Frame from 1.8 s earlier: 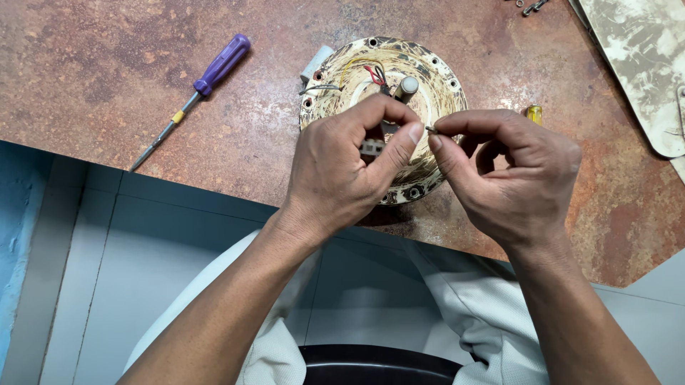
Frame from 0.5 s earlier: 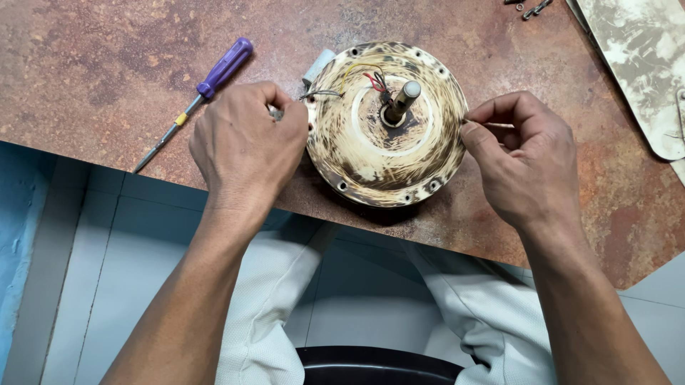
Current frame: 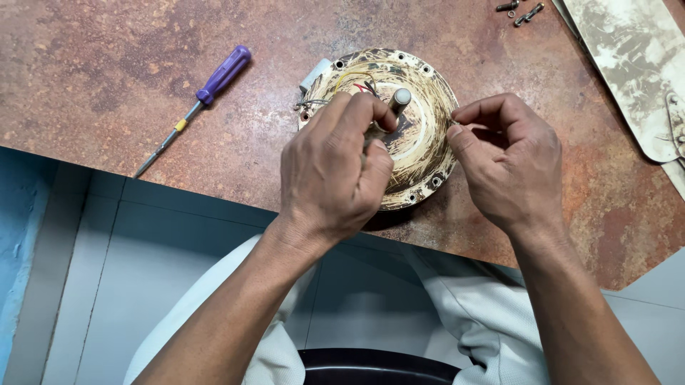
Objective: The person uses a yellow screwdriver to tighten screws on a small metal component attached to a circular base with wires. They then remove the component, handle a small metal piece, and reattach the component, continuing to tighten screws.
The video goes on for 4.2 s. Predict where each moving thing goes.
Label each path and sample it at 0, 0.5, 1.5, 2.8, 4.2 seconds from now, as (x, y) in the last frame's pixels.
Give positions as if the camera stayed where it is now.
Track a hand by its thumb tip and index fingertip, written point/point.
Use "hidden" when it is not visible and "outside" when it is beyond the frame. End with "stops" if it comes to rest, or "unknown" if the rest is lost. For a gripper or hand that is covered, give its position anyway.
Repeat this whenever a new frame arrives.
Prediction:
grey terminal block with metal clamp: (375, 129) (367, 124) (397, 137) (401, 136) (382, 130)
small metal screw: (453, 121) (434, 126) (412, 132) (430, 120) (421, 125)
left hand: (376, 139)/(379, 129) (378, 141)/(364, 112) (401, 145)/(381, 120) (399, 157)/(378, 142) (389, 143)/(369, 132)
right hand: (456, 128)/(462, 122) (434, 133)/(443, 127) (417, 142)/(422, 129) (430, 129)/(436, 118) (420, 133)/(427, 125)

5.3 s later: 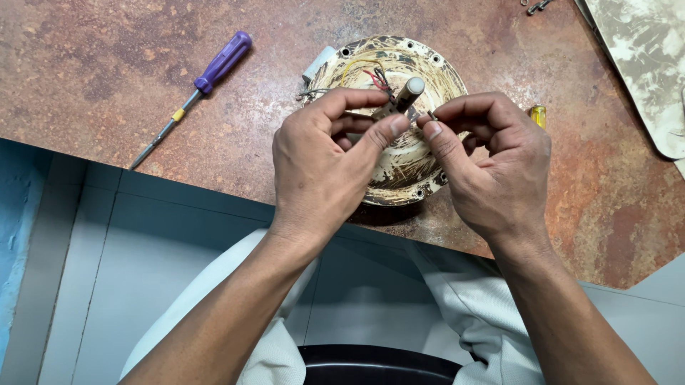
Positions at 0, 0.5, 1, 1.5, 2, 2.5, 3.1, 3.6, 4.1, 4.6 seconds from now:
grey terminal block with metal clamp: (390, 111) (398, 123) (397, 113) (379, 111) (384, 107) (385, 109) (386, 110) (386, 110) (389, 112) (335, 112)
small metal screw: (432, 115) (443, 115) (451, 109) (420, 111) (415, 103) stops
yellow screwdriver: (538, 118) (538, 118) (538, 118) (538, 118) (538, 118) (538, 118) (538, 118) (540, 139) (541, 151) (528, 108)
left hand: (405, 126)/(385, 105) (400, 132)/(386, 118) (401, 127)/(382, 115) (380, 130)/(371, 102) (390, 128)/(380, 84) (385, 130)/(386, 91) (391, 128)/(388, 91) (401, 119)/(385, 94) (402, 123)/(383, 94) (369, 104)/(353, 118)
right hand: (430, 126)/(441, 117) (448, 123)/(447, 111) (453, 114)/(454, 101) (425, 118)/(429, 115) (420, 112)/(425, 101) (417, 111)/(421, 100) (415, 106)/(422, 100) (496, 78)/(486, 85) (540, 129)/(545, 110) (588, 62)/(572, 59)

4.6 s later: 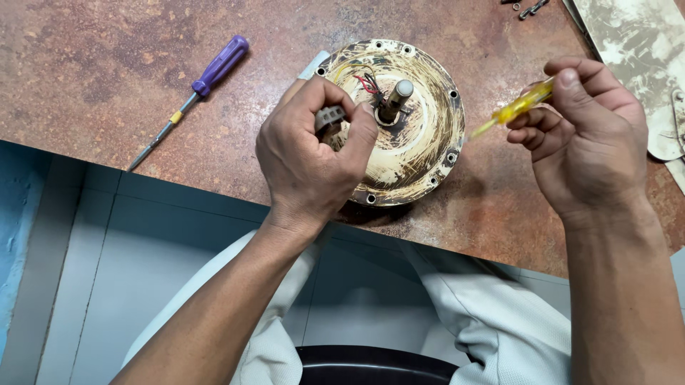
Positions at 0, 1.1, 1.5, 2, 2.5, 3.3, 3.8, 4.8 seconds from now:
grey terminal block with metal clamp: (330, 118) (356, 130) (355, 128) (356, 129) (357, 130) (363, 130) stops
yellow screwdriver: (508, 112) (496, 108) (480, 123) (474, 119) (473, 121) (475, 119) (477, 122) (480, 117)
left hand: (361, 110)/(347, 123) (395, 125)/(379, 103) (399, 122)/(381, 103) (399, 123)/(379, 104) (400, 125)/(381, 106) (406, 122)/(385, 104) stops
right hand: (566, 69)/(551, 67) (490, 118)/(490, 101) (464, 128)/(474, 116) (461, 125)/(473, 113) (457, 126)/(469, 113) (458, 126)/(467, 112) (462, 121)/(482, 110) (467, 122)/(487, 111)

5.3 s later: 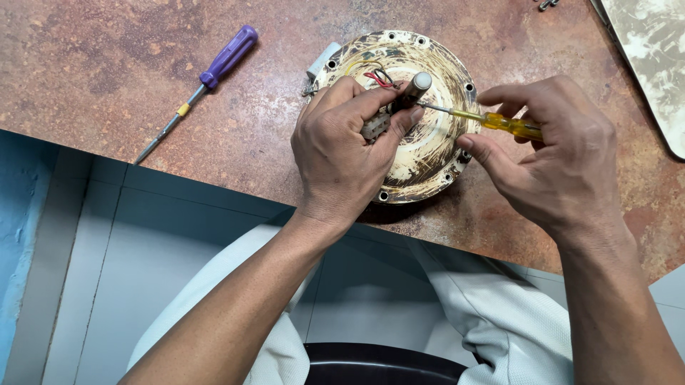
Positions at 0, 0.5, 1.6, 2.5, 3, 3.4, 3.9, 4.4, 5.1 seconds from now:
right hand: (462, 140)/(490, 107) (477, 119)/(491, 106) (475, 119)/(486, 112) (477, 117)/(486, 113) (477, 125)/(499, 107) (481, 122)/(487, 121) (478, 129)/(504, 113) (477, 125)/(485, 122) (481, 121)/(495, 111)

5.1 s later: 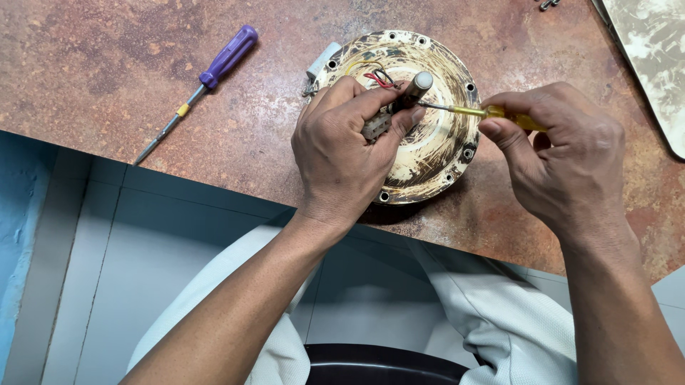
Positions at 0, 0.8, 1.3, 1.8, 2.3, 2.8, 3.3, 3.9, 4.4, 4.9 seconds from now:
right hand: (480, 120)/(494, 111) (481, 120)/(493, 115) (474, 124)/(495, 109) (478, 126)/(490, 115) (482, 127)/(501, 114) (463, 139)/(485, 112) (480, 124)/(494, 113) (479, 122)/(505, 110) (465, 129)/(483, 109) (475, 125)/(493, 109)

